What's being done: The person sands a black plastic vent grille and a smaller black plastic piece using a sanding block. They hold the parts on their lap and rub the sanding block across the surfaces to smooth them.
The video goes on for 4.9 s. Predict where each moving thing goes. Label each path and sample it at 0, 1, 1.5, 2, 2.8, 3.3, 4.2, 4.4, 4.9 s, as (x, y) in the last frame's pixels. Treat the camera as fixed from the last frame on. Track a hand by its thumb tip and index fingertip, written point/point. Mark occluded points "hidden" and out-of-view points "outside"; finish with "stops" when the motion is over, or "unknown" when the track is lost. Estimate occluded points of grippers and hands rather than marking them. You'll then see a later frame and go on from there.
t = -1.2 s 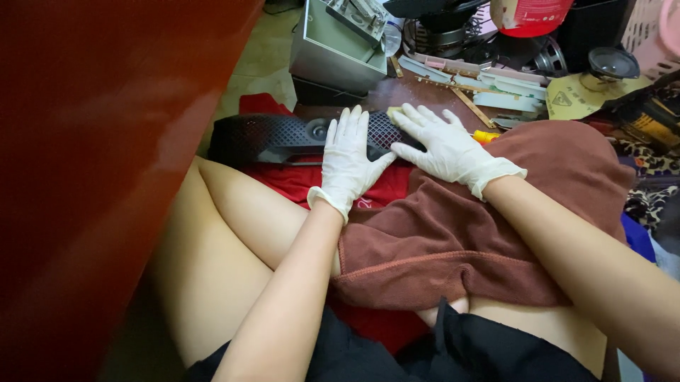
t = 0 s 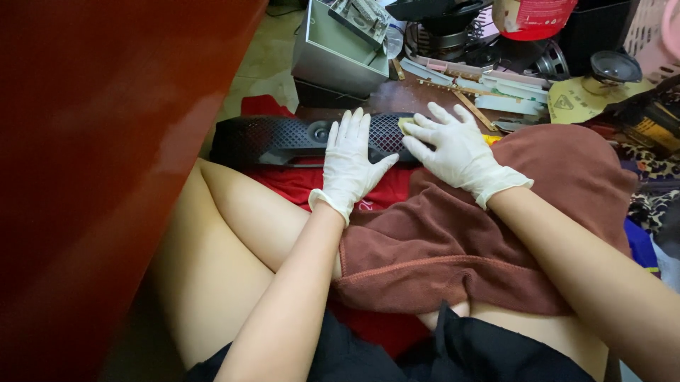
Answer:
small yellow sanding pad: (406, 125) (413, 120) (416, 122) (416, 124) (394, 132) (401, 129) (411, 125) (411, 126) (421, 125)
left hand: (398, 160)/(367, 114) (397, 159)/(366, 115) (397, 158)/(366, 113) (385, 173)/(369, 114) (382, 163)/(370, 117) stops
right hand: (406, 144)/(400, 128) (410, 137)/(407, 120) (419, 139)/(412, 122) (418, 146)/(411, 126) (399, 158)/(387, 136) (402, 153)/(393, 129) (422, 145)/(413, 127) (425, 142)/(416, 128) (433, 136)/(423, 123)

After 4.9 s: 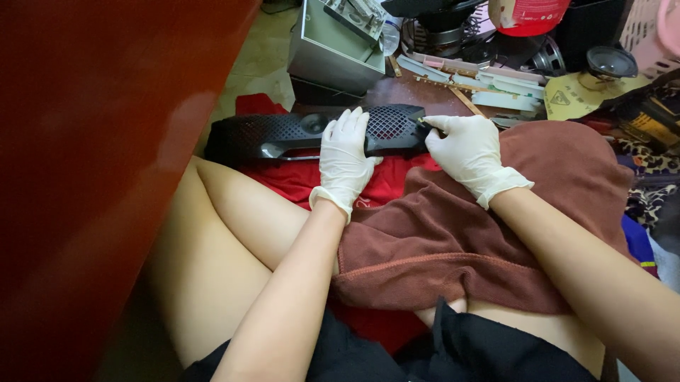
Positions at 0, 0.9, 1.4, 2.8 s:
right hand: (433, 132)/(424, 120) (435, 132)/(433, 123) stops

